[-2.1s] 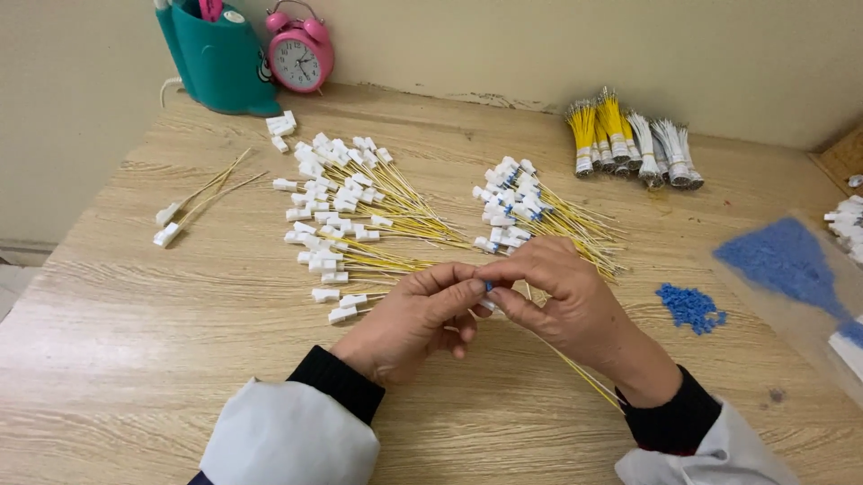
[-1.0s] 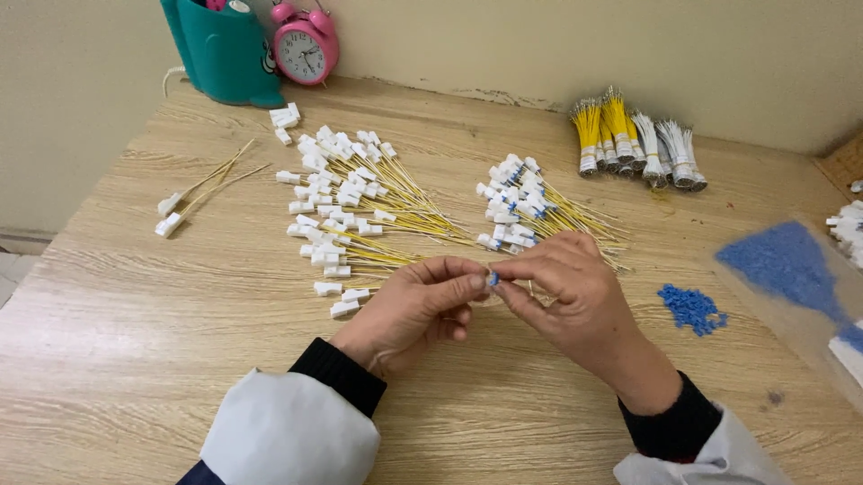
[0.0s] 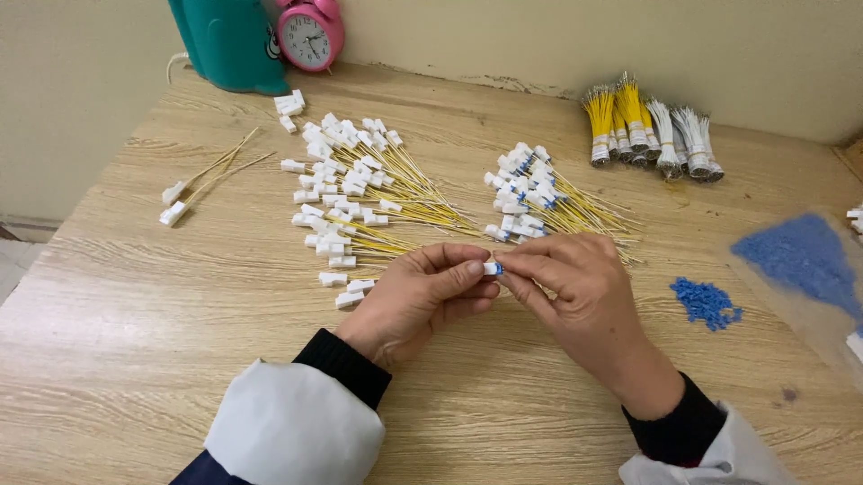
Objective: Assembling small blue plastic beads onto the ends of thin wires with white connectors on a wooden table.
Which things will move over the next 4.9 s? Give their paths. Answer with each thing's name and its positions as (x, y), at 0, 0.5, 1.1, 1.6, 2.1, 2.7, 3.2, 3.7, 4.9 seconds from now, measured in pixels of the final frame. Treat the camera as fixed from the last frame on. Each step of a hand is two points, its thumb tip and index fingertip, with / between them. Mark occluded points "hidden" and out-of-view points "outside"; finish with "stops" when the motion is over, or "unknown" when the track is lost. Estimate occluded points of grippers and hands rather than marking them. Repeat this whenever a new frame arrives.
white connector with yellow and white wires: (489, 268) (491, 273) (496, 279) (500, 208) hidden hidden hidden hidden hidden
white connector with yellow and white wires: (332, 279) (332, 279) (332, 279) hidden hidden (359, 291) (449, 245) (426, 224) (463, 252)
white connector with yellow and white wires: (360, 286) (360, 286) (360, 286) (360, 286) (360, 286) (380, 296) (450, 259) (459, 256) (524, 289)
left hand: (481, 264)/(487, 256) (484, 268)/(486, 264) (491, 278)/(491, 273) (345, 168)/(350, 152) (344, 169)/(351, 153) (365, 176)/(372, 163) (453, 220)/(462, 221) (423, 214)/(429, 206) (448, 255)/(460, 235)
right hand: (506, 274)/(496, 263) (509, 278)/(500, 269) (507, 284)/(492, 272) (512, 217)/(516, 209) (402, 292)/(399, 272) (395, 302)/(408, 292) (472, 245)/(478, 245) (490, 262)/(507, 256) (674, 286)/(673, 287)

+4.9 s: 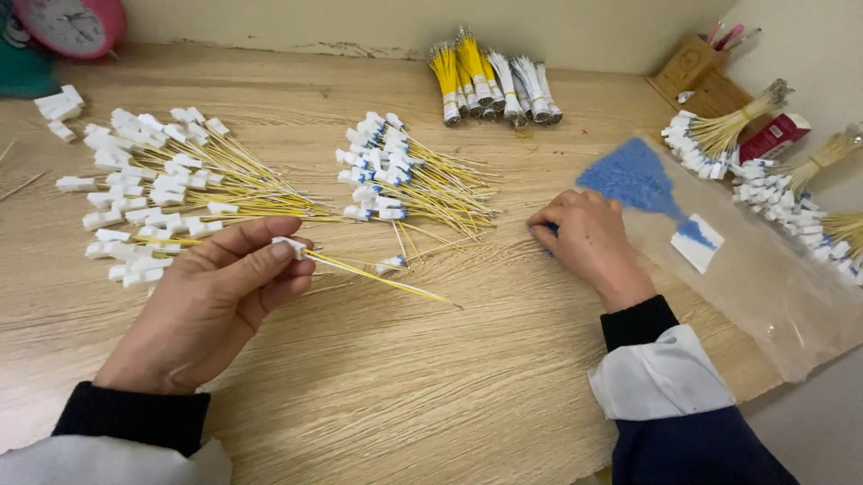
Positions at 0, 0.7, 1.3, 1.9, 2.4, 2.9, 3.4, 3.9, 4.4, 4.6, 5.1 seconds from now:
white connector with yellow and white wires: (289, 248) (306, 276) (307, 283) (296, 273) (296, 266) (284, 252) (288, 253) (299, 262) (279, 257) (272, 255) (289, 249)
small blue plastic bead: hidden (359, 240) (338, 241) (315, 243) (327, 228) (324, 244) (322, 244) (328, 254) hidden hidden hidden
left hand: (283, 254)/(295, 227) (317, 252)/(333, 244) (334, 257)/(335, 256) (318, 244)/(323, 245) (312, 247)/(322, 237) (303, 249)/(314, 227) (305, 245)/(319, 227) (319, 252)/(329, 242) (283, 251)/(285, 227) (277, 261)/(286, 230) (273, 244)/(291, 234)
right hand: (531, 228)/(532, 230) (367, 232)/(354, 232) (336, 246)/(331, 239) (313, 248)/(303, 240) (326, 244)/(320, 231) (329, 252)/(328, 237) (329, 248)/(316, 244) (337, 255)/(317, 255) (417, 191)/(410, 180) (491, 163)/(484, 148) (552, 214)/(553, 222)

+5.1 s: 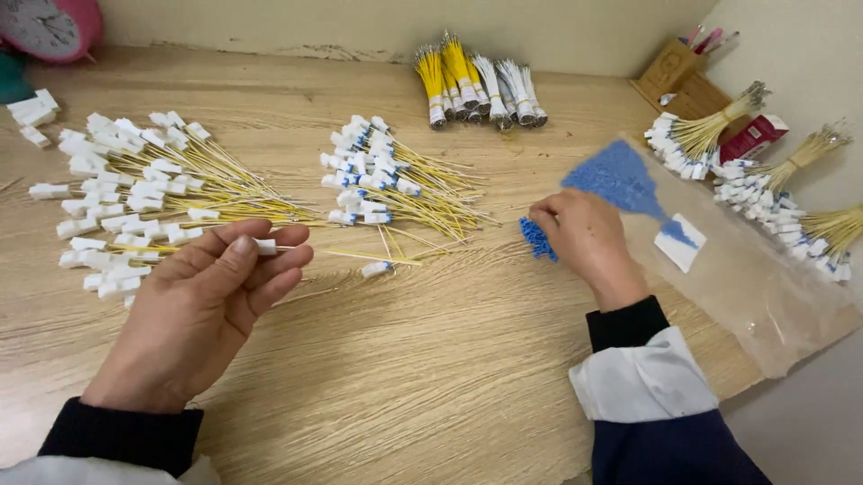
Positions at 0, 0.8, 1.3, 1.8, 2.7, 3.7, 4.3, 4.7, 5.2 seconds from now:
white connector with yellow and white wires: (264, 247) (309, 268) (323, 287) (322, 286) (322, 283) hidden (303, 244) stops
small blue plastic bead: hidden (418, 221) (367, 240) (316, 260) (324, 256) hidden (313, 247) stops
left hand: (250, 243)/(269, 233) (296, 254)/(311, 241) (314, 264)/(330, 264) (322, 263)/(334, 265) (317, 261)/(330, 255) (317, 253)/(321, 239) (284, 234)/(302, 228) (291, 239)/(299, 221) (289, 241)/(290, 216)
right hand: (532, 211)/(534, 219) (416, 229)/(418, 218) (319, 266)/(302, 254) (324, 270)/(302, 256) (329, 262)/(317, 251) (336, 242)/(333, 247) (318, 256)/(315, 242) (322, 248)/(319, 235) (317, 250)/(312, 237)

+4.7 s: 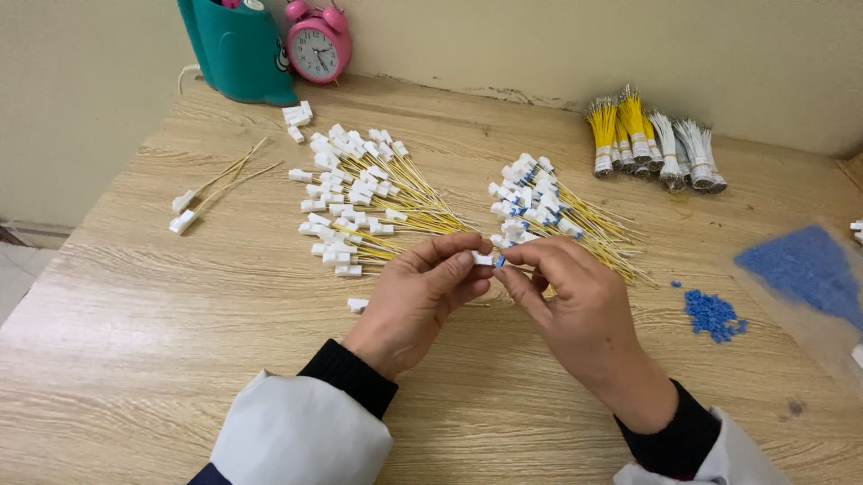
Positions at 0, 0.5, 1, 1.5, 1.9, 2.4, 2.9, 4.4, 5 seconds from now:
white connector with yellow and white wires: (357, 304) (357, 304) (357, 304) (357, 304) (357, 304) (357, 304) (357, 304) (430, 250) (456, 256)
left hand: (473, 253)/(480, 239) (472, 255)/(475, 234) (470, 254)/(479, 238) (472, 254)/(476, 239) (475, 251)/(478, 238) (474, 255)/(477, 241) (476, 255)/(477, 244) (457, 250)/(462, 241) (450, 257)/(464, 246)
right hand: (503, 268)/(506, 257) (501, 269)/(501, 257) (498, 265)/(489, 254) (505, 264)/(498, 254) (501, 266)/(493, 258) (504, 268)/(499, 259) (500, 268)/(494, 263) (497, 278)/(503, 280) (668, 279)/(688, 287)

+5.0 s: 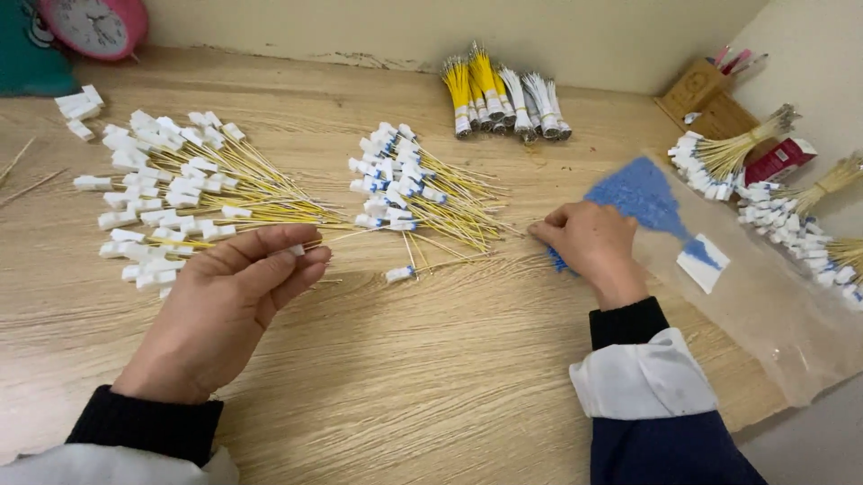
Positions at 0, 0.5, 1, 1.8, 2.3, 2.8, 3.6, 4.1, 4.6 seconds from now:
white connector with yellow and white wires: (294, 251) (304, 254) (320, 266) (322, 265) (326, 268) (327, 266) (334, 268) (329, 267) (333, 272)
left hand: (290, 252)/(308, 236) (316, 256)/(320, 241) (321, 262)/(332, 240) (321, 262)/(334, 231) (322, 264)/(334, 232) (324, 264)/(337, 234) (334, 261)/(342, 248) (328, 258)/(336, 246) (336, 268)/(336, 260)
right hand: (528, 227)/(546, 231) (540, 212)/(542, 212) (330, 271)/(339, 259) (337, 269)/(337, 251) (339, 272)/(337, 257) (337, 270)/(340, 254) (336, 283)/(342, 264) (343, 276)/(337, 257) (343, 277)/(336, 263)

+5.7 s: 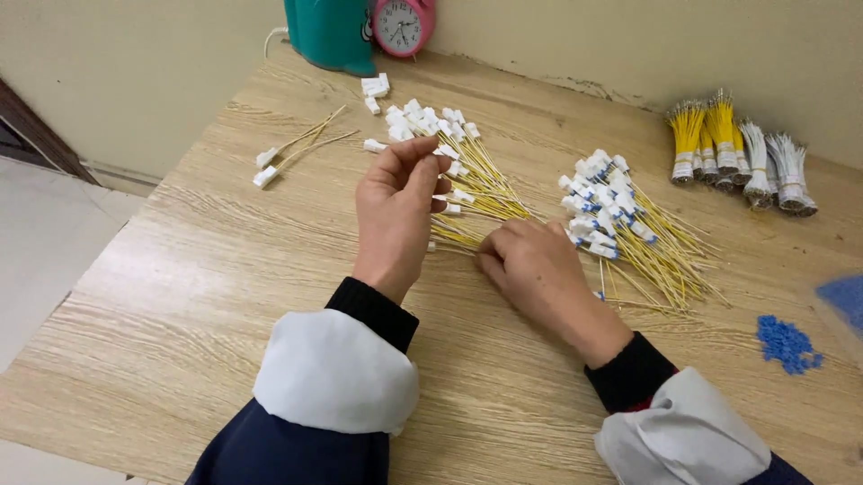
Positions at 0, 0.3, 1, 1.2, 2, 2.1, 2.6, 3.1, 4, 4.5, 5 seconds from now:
white connector with yellow and white wires: hidden (500, 204) (508, 229) (508, 229) (517, 236) (516, 237) (522, 241) (558, 266) (556, 267) (555, 274) (549, 266)
small blue plastic bead: hidden hidden hidden hidden hidden hidden (806, 289) (569, 242) (564, 254) (566, 262) (557, 246)
left hand: (432, 160)/(438, 144) (490, 182)/(489, 187) (501, 222)/(511, 221) (499, 223)/(510, 223) (509, 228)/(517, 232) (508, 228)/(516, 231) (515, 235)/(524, 235) (562, 257)/(562, 254) (562, 251)/(562, 258) (564, 254)/(560, 271) (552, 239)/(553, 256)
right hand: (478, 258)/(485, 255) (564, 239)/(574, 239) (815, 327)/(802, 325) (846, 362)/(835, 350) (828, 365)/(815, 357) (825, 363)/(814, 359) (820, 293)/(823, 294) (577, 247)/(586, 216) (567, 256)/(563, 229) (570, 255)/(555, 233) (564, 252)/(559, 243)

